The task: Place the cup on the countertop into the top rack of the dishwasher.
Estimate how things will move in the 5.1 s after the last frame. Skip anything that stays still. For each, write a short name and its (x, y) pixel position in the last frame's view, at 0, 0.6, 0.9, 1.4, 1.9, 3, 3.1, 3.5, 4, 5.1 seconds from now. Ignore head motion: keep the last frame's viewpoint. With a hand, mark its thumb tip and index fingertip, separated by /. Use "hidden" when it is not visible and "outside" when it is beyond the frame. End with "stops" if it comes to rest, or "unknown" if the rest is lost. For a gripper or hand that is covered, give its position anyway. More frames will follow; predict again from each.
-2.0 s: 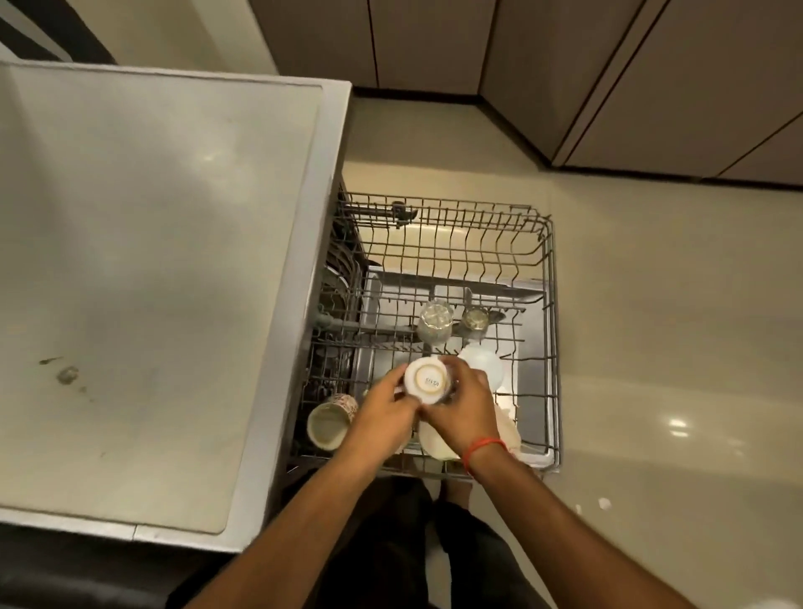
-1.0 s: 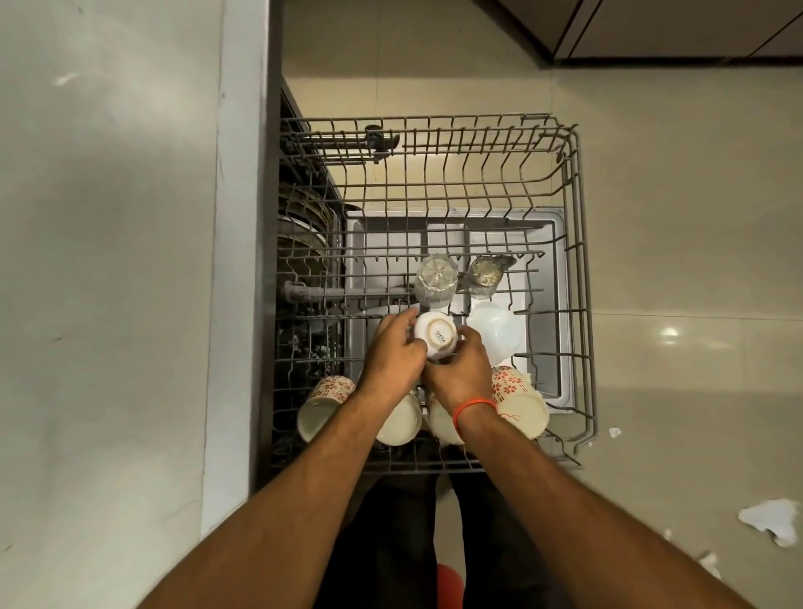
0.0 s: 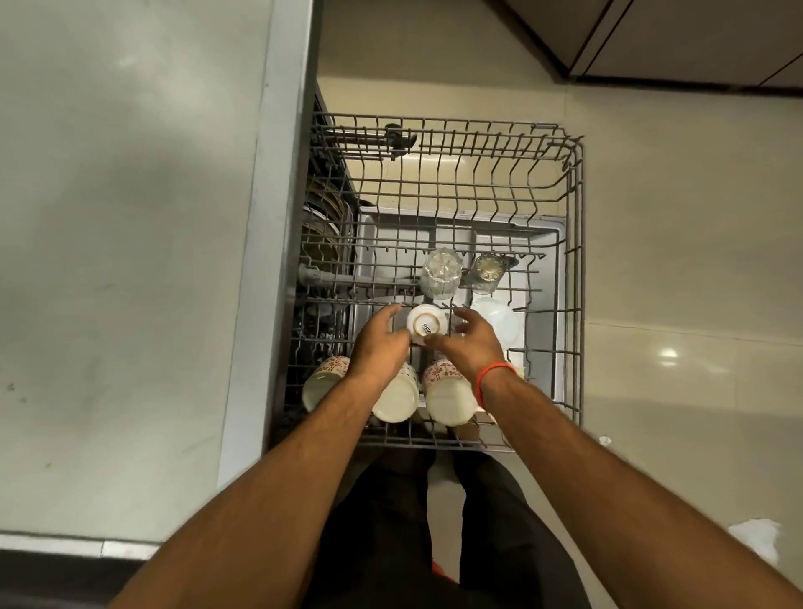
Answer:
small blue cup: hidden hidden hidden outside outside outside outside outside outside (463, 355)
left hand: (406, 329)/(401, 301) (365, 434)/(345, 383) outside outside outside outside outside outside outside (375, 397)/(374, 323)
right hand: (423, 340)/(448, 311) (409, 378)/(416, 322) (147, 592)/(132, 506) outside outside outside outside unknown

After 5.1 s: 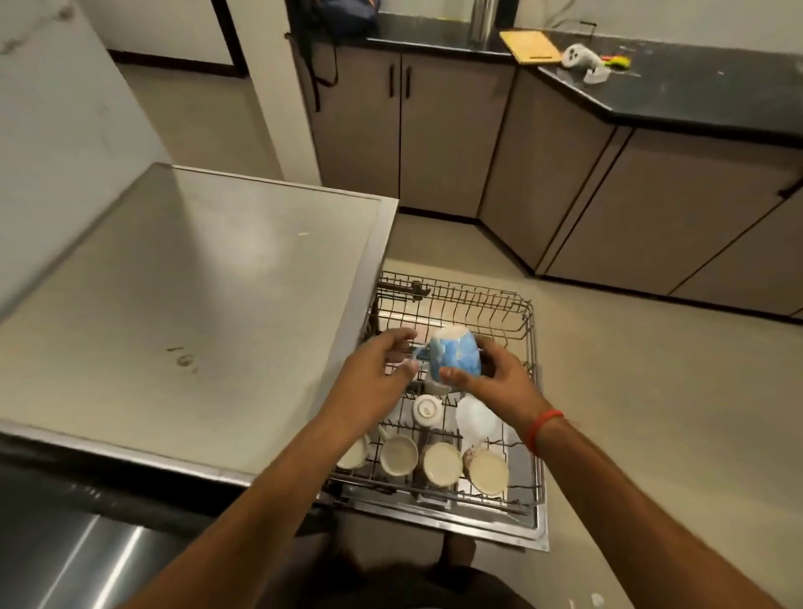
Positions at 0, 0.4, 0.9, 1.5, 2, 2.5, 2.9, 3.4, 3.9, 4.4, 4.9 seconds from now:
small blue cup: (453, 355) (450, 390) (397, 396) (393, 401) (397, 393) (396, 402) (396, 400) (403, 368) stops
left hand: (415, 359)/(418, 330) (468, 402)/(450, 370) (404, 411)/(395, 378) (396, 418)/(390, 386) (395, 412)/(395, 379) (393, 420)/(392, 386) (395, 417)/(393, 384) (408, 383)/(398, 352) (406, 382)/(400, 351) (417, 393)/(402, 358) (409, 440)/(364, 405)
right hand: (443, 373)/(456, 338) (453, 415)/(450, 377) (437, 413)/(438, 384) (437, 411)/(440, 388) (433, 418)/(438, 396) (430, 418)/(435, 396) (433, 423)/(437, 401) (431, 420)/(434, 399) (437, 419)/(440, 397) (457, 394)/(463, 371) (424, 399)/(423, 360)

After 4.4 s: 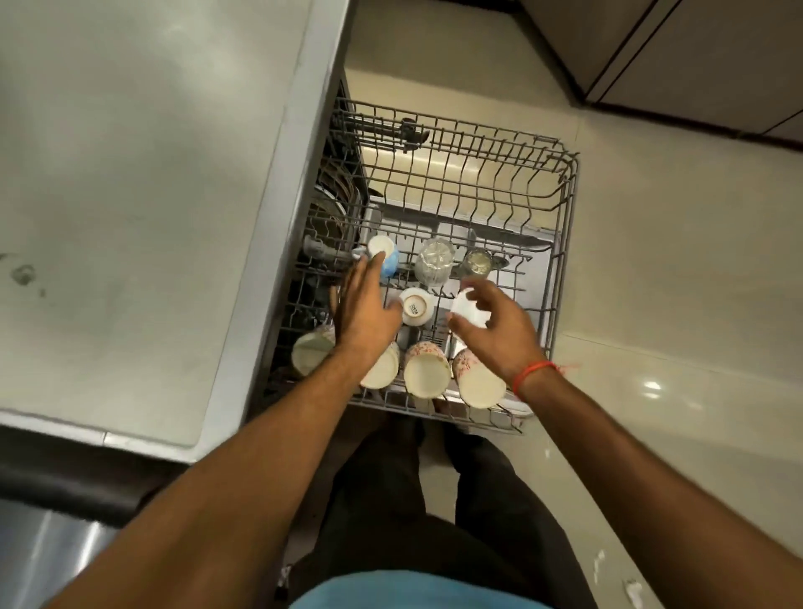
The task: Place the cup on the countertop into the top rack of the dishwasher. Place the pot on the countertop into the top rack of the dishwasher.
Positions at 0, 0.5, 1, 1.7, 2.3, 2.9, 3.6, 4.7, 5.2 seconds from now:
blue pan with black handle: hidden hidden outside outside outside outside hidden outside (464, 268)
left hand: (396, 302)/(377, 251) (350, 445)/(276, 386) outside outside outside outside outside (268, 508)/(277, 454) (530, 383)/(539, 351)
right hand: (448, 317)/(460, 281) (377, 380)/(381, 305) outside outside outside outside outside (269, 567)/(271, 495) (503, 441)/(501, 405)

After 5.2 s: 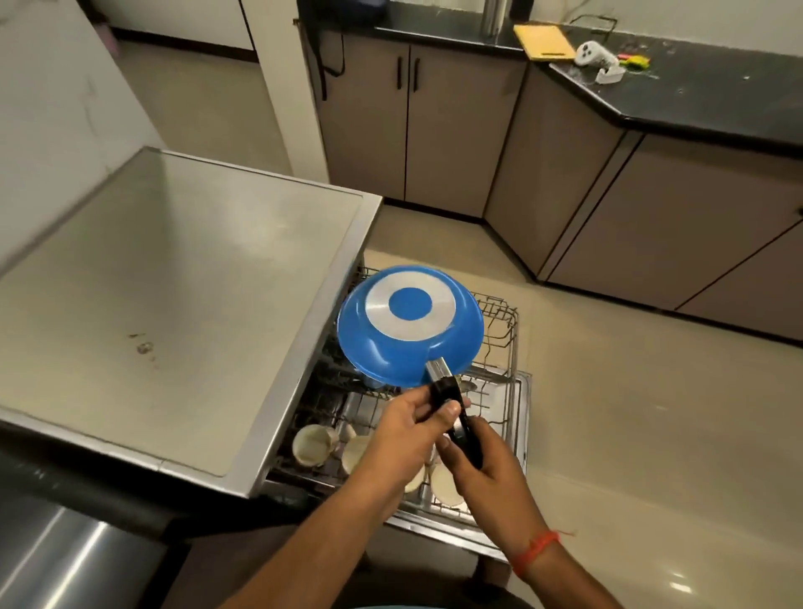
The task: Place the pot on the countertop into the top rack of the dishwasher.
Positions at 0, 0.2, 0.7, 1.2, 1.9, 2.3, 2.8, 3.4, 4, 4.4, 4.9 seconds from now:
blue pan with black handle: (409, 323) (450, 333) (430, 330) (391, 311) (386, 316) (392, 323) (393, 327) stops
left hand: (453, 407)/(460, 392) (496, 399)/(501, 389) (478, 352)/(480, 352) (435, 324)/(433, 327) (444, 325)/(435, 329) (453, 333)/(439, 333) (459, 358)/(447, 350) (507, 416)/(476, 402) (495, 438)/(456, 431) (455, 428)/(417, 425) (429, 378)/(402, 374)
right hand: (436, 436)/(436, 418) (487, 429)/(484, 413) (481, 367)/(478, 364) (436, 331)/(437, 331) (445, 333)/(441, 329) (455, 341)/(451, 333) (468, 346)/(465, 338) (509, 405)/(501, 385) (514, 410)/(497, 385) (483, 391)/(466, 374) (468, 355)/(450, 346)

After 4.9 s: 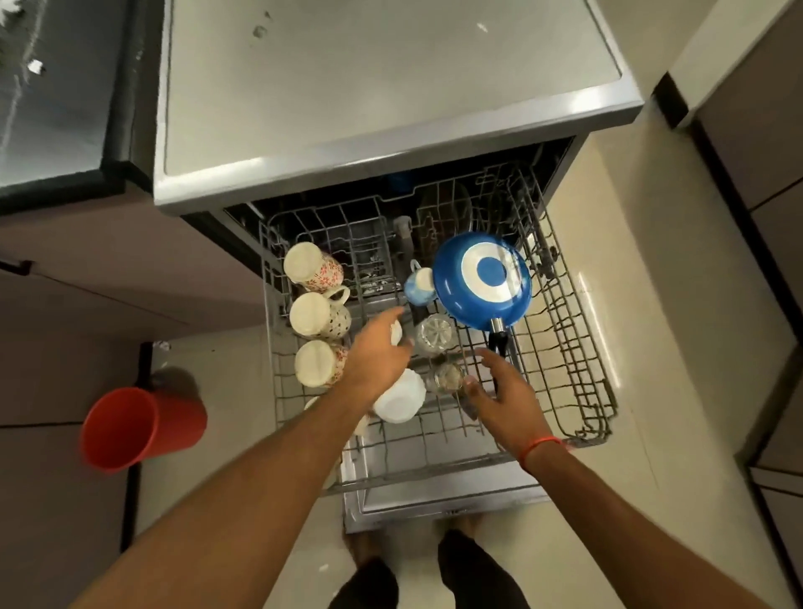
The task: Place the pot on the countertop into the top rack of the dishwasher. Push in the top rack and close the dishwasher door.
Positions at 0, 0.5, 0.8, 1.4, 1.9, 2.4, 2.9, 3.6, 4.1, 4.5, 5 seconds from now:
dishwasher top wire rack: (433, 326) (433, 326) (433, 326) (433, 326) (433, 326) (433, 326) (433, 326) (433, 326) (404, 236) (392, 200) (388, 207)
left hand: (411, 340)/(403, 307) (432, 299)/(431, 263) (421, 302)/(422, 266) (409, 309)/(410, 260) (449, 394)/(434, 354) (408, 493)/(407, 486) (372, 455)/(382, 454) (358, 413)/(369, 406) (355, 323)/(366, 323) (341, 242)/(347, 244) (347, 267)/(353, 265)
right hand: (464, 377)/(470, 349) (482, 351)/(509, 316) (498, 352)/(508, 324) (494, 361)/(506, 331) (476, 398)/(488, 362) (525, 474)/(523, 464) (552, 420)/(522, 428) (539, 368)/(506, 373) (521, 286)/(487, 294) (488, 202)/(460, 214) (489, 212)/(461, 225)

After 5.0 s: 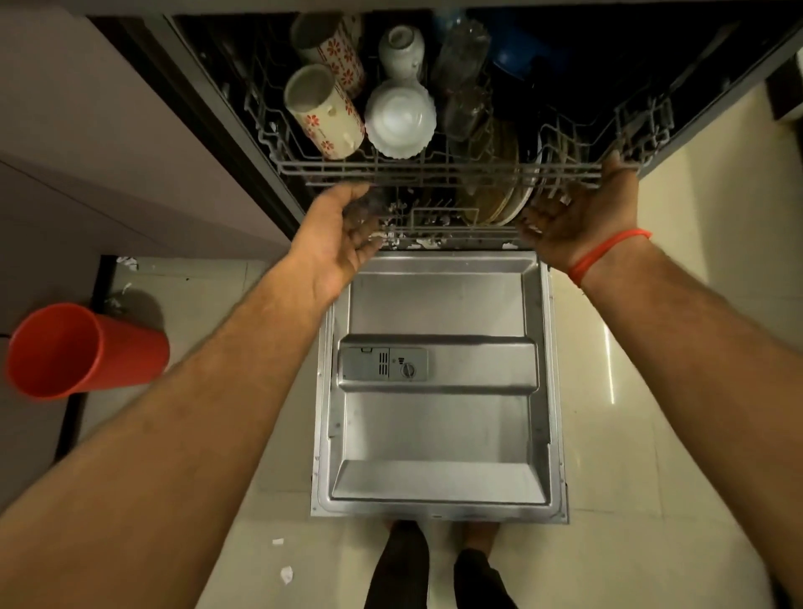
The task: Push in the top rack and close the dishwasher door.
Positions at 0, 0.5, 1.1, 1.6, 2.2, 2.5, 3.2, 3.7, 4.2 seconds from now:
steel dishwasher door: (439, 383) (439, 383) (439, 383) (437, 422) (446, 445) (464, 440) (492, 215) (471, 187) (463, 183)
left hand: (370, 195)/(378, 194) (375, 482)/(379, 480) (374, 533)/(389, 545) (354, 505)/(377, 507) (309, 584)/(367, 555) (277, 572)/(353, 539) (215, 160)/(318, 203) (400, 153)/(377, 140) (377, 99)/outside
right hand: (604, 151)/(543, 168) (552, 442)/(520, 445) (511, 533)/(483, 543) (503, 501)/(485, 503) (581, 571)/(513, 556) (672, 563)/(558, 544) (577, 263)/(642, 148) (537, 117)/outside (537, 91)/outside

